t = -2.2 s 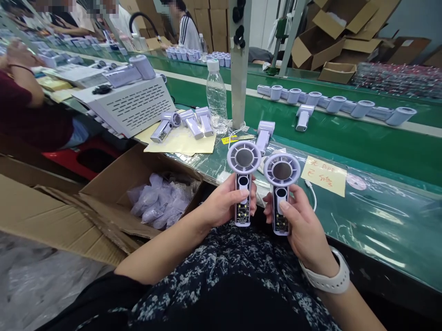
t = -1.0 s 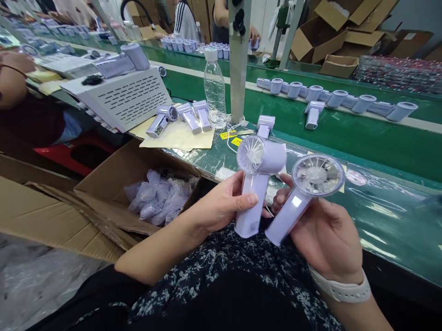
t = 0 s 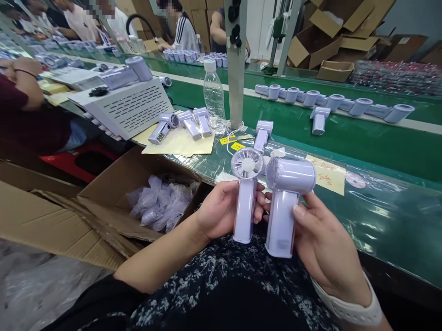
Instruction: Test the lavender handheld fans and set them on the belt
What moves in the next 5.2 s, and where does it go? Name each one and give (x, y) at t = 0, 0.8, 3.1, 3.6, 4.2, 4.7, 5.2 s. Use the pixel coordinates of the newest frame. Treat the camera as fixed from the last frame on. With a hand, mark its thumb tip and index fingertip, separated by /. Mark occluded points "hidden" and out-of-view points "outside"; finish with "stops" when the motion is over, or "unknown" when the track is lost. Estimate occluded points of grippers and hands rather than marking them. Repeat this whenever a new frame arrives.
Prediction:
lavender handheld fan: (245, 191) (260, 199) (236, 210) (208, 205) (231, 205) (246, 243) (240, 231)
lavender handheld fan: (286, 200) (299, 208) hidden hidden hidden hidden hidden
left hand: (243, 181)/(263, 192) (257, 202)/(251, 190) (238, 186)/(242, 168) (214, 184)/(213, 168) (234, 185)/(232, 170) (206, 165)/(233, 172) (244, 198)/(246, 172)
right hand: (290, 203)/(288, 181) (305, 191)/(294, 180) unknown

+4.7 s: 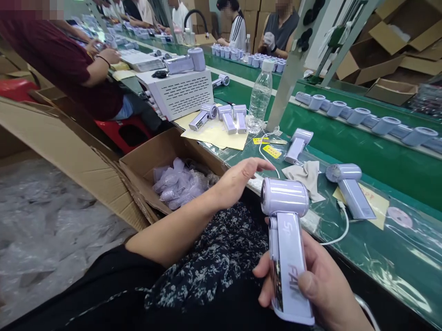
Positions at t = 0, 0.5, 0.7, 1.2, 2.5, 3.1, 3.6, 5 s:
lavender handheld fan: (287, 244) (282, 230) (279, 222) (280, 223) (205, 199) (232, 197) (205, 187) (286, 212)
clear plastic bottle with white cap: (260, 97) (260, 97) (260, 97) (260, 97) (262, 99) (295, 234) (293, 121) (263, 101)
white wiping cloth: (305, 177) (305, 177) (305, 177) (305, 177) (305, 177) (305, 177) (305, 177) (314, 187)
left hand: (260, 159)/(276, 172) (297, 199)/(293, 176) (294, 187)/(292, 175) (278, 166)/(290, 178) (207, 190)/(215, 199) (241, 192)/(243, 200) (217, 177)/(216, 188) (318, 230)/(297, 210)
right hand: (300, 277)/(267, 229) (287, 249)/(265, 223) (272, 228)/(267, 219) (278, 231)/(266, 221) (249, 93)/(267, 88) (309, 190)/(281, 202) (292, 100)/(303, 100) (292, 187)/(301, 163)

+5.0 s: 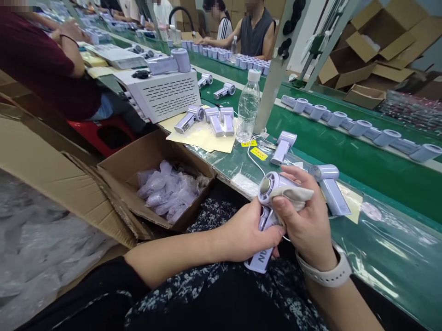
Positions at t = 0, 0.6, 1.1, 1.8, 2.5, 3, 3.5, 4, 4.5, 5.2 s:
lavender handheld fan: (269, 216) (238, 200) (266, 197) (246, 179) (232, 168) (236, 171) (251, 180) (246, 184) (229, 175) (313, 166)
white wiping cloth: (291, 193) (302, 173) (295, 183) (285, 197) (277, 195) (257, 237) (257, 242) (254, 234) (267, 213) (280, 191)
left hand: (297, 233)/(279, 214) (254, 196)/(264, 227) (267, 190)/(283, 218) (254, 168)/(265, 186) (241, 156)/(251, 168) (262, 169)/(270, 166) (263, 169)/(272, 177) (258, 177)/(267, 175) (229, 158)/(254, 172) (287, 176)/(292, 170)
right hand: (273, 193)/(282, 169) (302, 150)/(317, 137) (289, 195)/(280, 182) (291, 181)/(289, 184) (290, 193)/(285, 195) (253, 225)/(251, 197) (248, 231)/(248, 209) (246, 223)/(249, 191) unknown

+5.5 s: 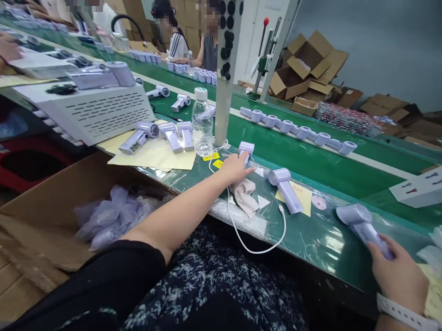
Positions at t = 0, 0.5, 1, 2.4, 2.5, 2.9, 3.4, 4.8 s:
lavender handheld fan: (365, 228) (377, 234) (377, 234) hidden hidden hidden hidden hidden
lavender handheld fan: (244, 154) (219, 185) (221, 184) (189, 200) (194, 208) (182, 198) (196, 215) (159, 216)
lavender handheld fan: (285, 188) (278, 177) (242, 176) (191, 187) (195, 187) (186, 178) (212, 203) (145, 206)
white charging cable: (254, 252) (254, 252) (253, 260) (218, 281) (220, 283) (245, 278) (255, 244) (278, 206)
left hand: (251, 168)/(249, 154) (229, 200)/(231, 185) (201, 175)/(234, 182) (159, 204)/(209, 207) (161, 214)/(211, 211) (146, 200)/(201, 193) (168, 216)/(211, 212) (126, 205)/(182, 219)
right hand: (369, 237)/(373, 233) (269, 192)/(271, 190) (270, 211)/(274, 216) (232, 225)/(227, 245) (233, 224)/(226, 245) (256, 221)/(251, 236) (247, 206)/(250, 196) (216, 206)/(217, 216)

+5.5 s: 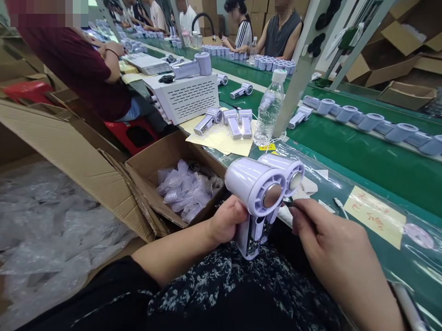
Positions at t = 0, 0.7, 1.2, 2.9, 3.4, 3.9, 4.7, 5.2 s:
lavender handheld fan: (252, 204) (251, 204) (245, 197) hidden hidden hidden (285, 174) (271, 165)
lavender handheld fan: (283, 188) (287, 203) (269, 187) (375, 154) outside outside stops
lavender handheld fan: (300, 117) (300, 117) (300, 117) (300, 117) (300, 117) (300, 117) (338, 156) (338, 154)
white charging cable: (341, 207) (341, 207) (341, 207) (341, 207) (341, 207) (341, 207) (328, 247) (298, 263)
small thin metal blade: (287, 203) (285, 217) (278, 206) (285, 153) (285, 153) hidden hidden hidden
left hand: (241, 205)/(267, 210) (234, 186)/(261, 215) (229, 180)/(257, 203) unknown
right hand: (296, 209)/(292, 221) (287, 211)/(285, 228) (282, 205)/(280, 200) (364, 168)/(343, 177) outside (348, 138)/(353, 135) (339, 195)/(335, 202) (315, 213)/(310, 212)

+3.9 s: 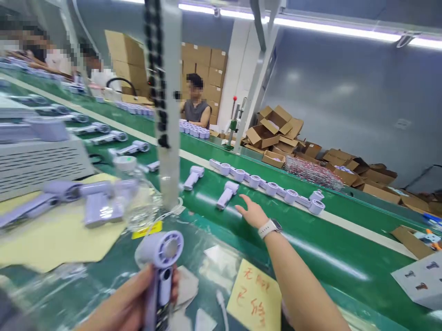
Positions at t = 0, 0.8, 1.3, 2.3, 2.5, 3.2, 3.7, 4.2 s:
lavender handheld fan: (228, 193) (191, 262) (183, 242) (194, 261) outside (244, 323) (245, 313) (244, 326)
white charging cable: (224, 311) outside hidden hidden hidden hidden hidden hidden
right hand: (242, 207)/(246, 202) (210, 325)/outside outside outside unknown

